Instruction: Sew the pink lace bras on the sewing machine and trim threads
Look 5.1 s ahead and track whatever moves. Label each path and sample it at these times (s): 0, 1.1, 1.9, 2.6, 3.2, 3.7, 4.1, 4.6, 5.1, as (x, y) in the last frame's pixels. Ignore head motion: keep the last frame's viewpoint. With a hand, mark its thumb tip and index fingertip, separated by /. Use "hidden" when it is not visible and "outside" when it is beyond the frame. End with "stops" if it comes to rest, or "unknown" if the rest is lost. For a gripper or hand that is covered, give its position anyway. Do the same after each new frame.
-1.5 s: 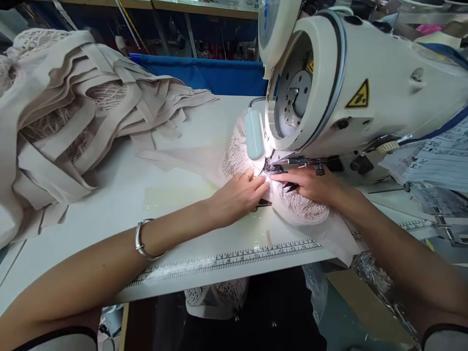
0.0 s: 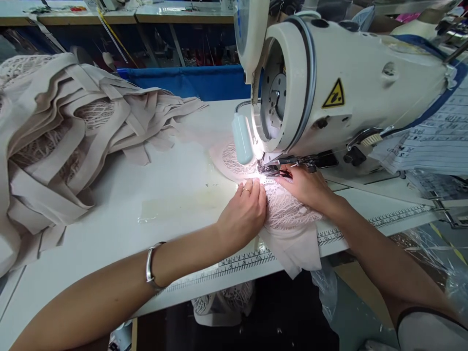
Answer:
pink lace bra: (269, 195) (265, 196) (248, 201) (247, 208) (229, 202) (223, 198) (223, 191) (223, 186) (220, 187)
left hand: (260, 203)/(263, 184) (252, 200)/(263, 184) (244, 184)/(259, 178) (263, 196)/(268, 194) (252, 187)/(261, 191) (254, 187)/(261, 190) (251, 186)/(261, 190) (255, 188)/(260, 187) (259, 194)/(262, 198)

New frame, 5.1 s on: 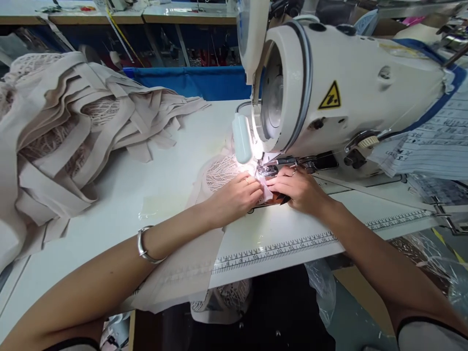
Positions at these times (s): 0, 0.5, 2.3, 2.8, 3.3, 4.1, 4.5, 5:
pink lace bra: (218, 185) (219, 183) (215, 160) stops
pink lace bra: hidden hidden hidden hidden (259, 277) (251, 248) (252, 251) (253, 254)
black thread snips: (282, 198) (281, 196) (276, 190) (284, 194) (267, 276) (264, 250) (263, 241) (275, 248)
right hand: (271, 190)/(267, 192) (275, 185)/(266, 189) (280, 181)/(274, 192) (278, 188)/(276, 195) (259, 288)/(255, 314) unknown

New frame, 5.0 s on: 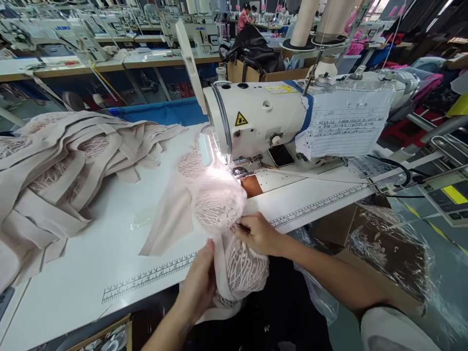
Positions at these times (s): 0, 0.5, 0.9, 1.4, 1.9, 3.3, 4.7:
pink lace bra: (227, 234) (216, 226) (237, 232) (250, 214) (250, 219) (253, 218) (245, 215)
black thread snips: (244, 227) (245, 231) (261, 219) (246, 179) (245, 183) (243, 191) (257, 206)
left hand: (222, 234)/(229, 238) (171, 194)/(163, 192) (236, 225)/(243, 217) (234, 194)/(239, 198) (237, 199)/(235, 188) (238, 199)/(234, 182) (235, 201)/(235, 199)
right hand: (230, 231)/(245, 239) (234, 236)/(238, 241) (252, 224)/(261, 228) (241, 181)/(243, 183) (239, 185)/(248, 188) (246, 187)/(236, 180) (246, 201)/(259, 206)

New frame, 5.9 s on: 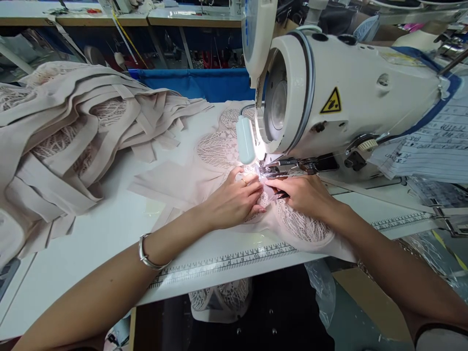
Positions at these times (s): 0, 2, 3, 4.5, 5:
pink lace bra: (216, 150) (216, 150) (166, 111) (216, 314) outside
pink lace bra: (272, 210) (270, 194) (266, 191) stops
black thread snips: (281, 194) (285, 191) (269, 237) (257, 277) outside
left hand: (266, 206)/(260, 198) (267, 200)/(261, 186) (105, 63)/(158, 82) unknown
right hand: (289, 191)/(265, 181) (289, 184)/(267, 184) (254, 233)/(251, 244) (244, 288)/(238, 292) outside

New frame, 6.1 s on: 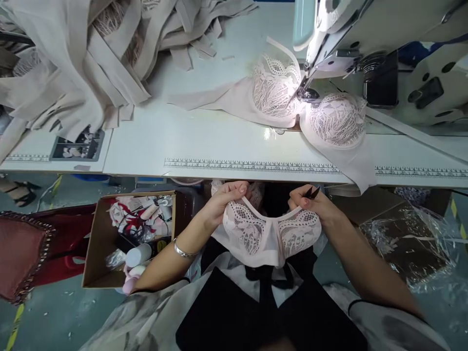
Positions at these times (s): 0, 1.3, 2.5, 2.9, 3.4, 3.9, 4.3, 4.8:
pink lace bra: (271, 234) (321, 246) (278, 209) (278, 205) (281, 206) (285, 207) stops
black thread snips: (311, 193) hidden (338, 220) (334, 209) (342, 207) (317, 214) (317, 211) (335, 204)
left hand: (252, 190)/(234, 198) (273, 204)/(274, 199) (259, 200)/(255, 198) (254, 196)/(252, 196) (255, 196)/(251, 197) (291, 210)/(285, 218) (287, 206)/(279, 213) (288, 207)/(275, 213)
right hand: (301, 202)/(309, 208) (346, 241)/(345, 252) (315, 216)/(308, 220) (311, 202)/(322, 212) (319, 204)/(321, 210) (293, 212)/(299, 209) (296, 213)/(300, 209) (308, 201)/(318, 209)

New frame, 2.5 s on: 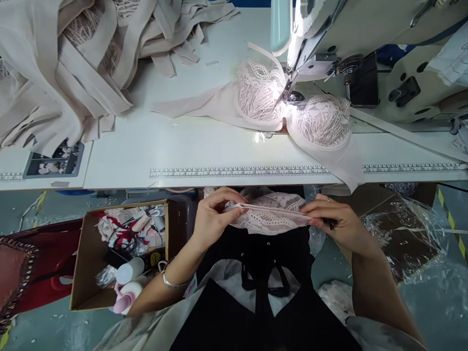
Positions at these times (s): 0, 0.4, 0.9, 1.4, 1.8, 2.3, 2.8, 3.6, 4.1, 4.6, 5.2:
pink lace bra: (269, 214) (270, 210) (272, 211) (277, 213) (277, 214) (276, 214) (276, 216) (275, 220) (278, 218) (279, 220) (269, 209)
black thread snips: (329, 222) (325, 211) (333, 209) (308, 217) (309, 214) (325, 207) (315, 204) (298, 200) (299, 195) (383, 222) (344, 197)
left hand: (249, 207)/(245, 205) (245, 202)/(243, 203) (245, 203)/(241, 204) (282, 215)/(276, 225) (278, 212)/(270, 220) (279, 213)/(265, 220) (293, 209)/(282, 214) (292, 204)/(287, 212) (293, 203)/(281, 201) (242, 211)/(242, 214) (245, 212)/(239, 202)
right hand: (306, 219)/(301, 224) (303, 205)/(314, 215) (310, 207)/(313, 213) (285, 217)/(291, 214) (288, 217)/(292, 213) (298, 206)/(309, 213) (290, 201)/(298, 202) (284, 201)/(287, 200) (290, 193)/(289, 202) (344, 210)/(341, 213) (320, 193)/(327, 188)

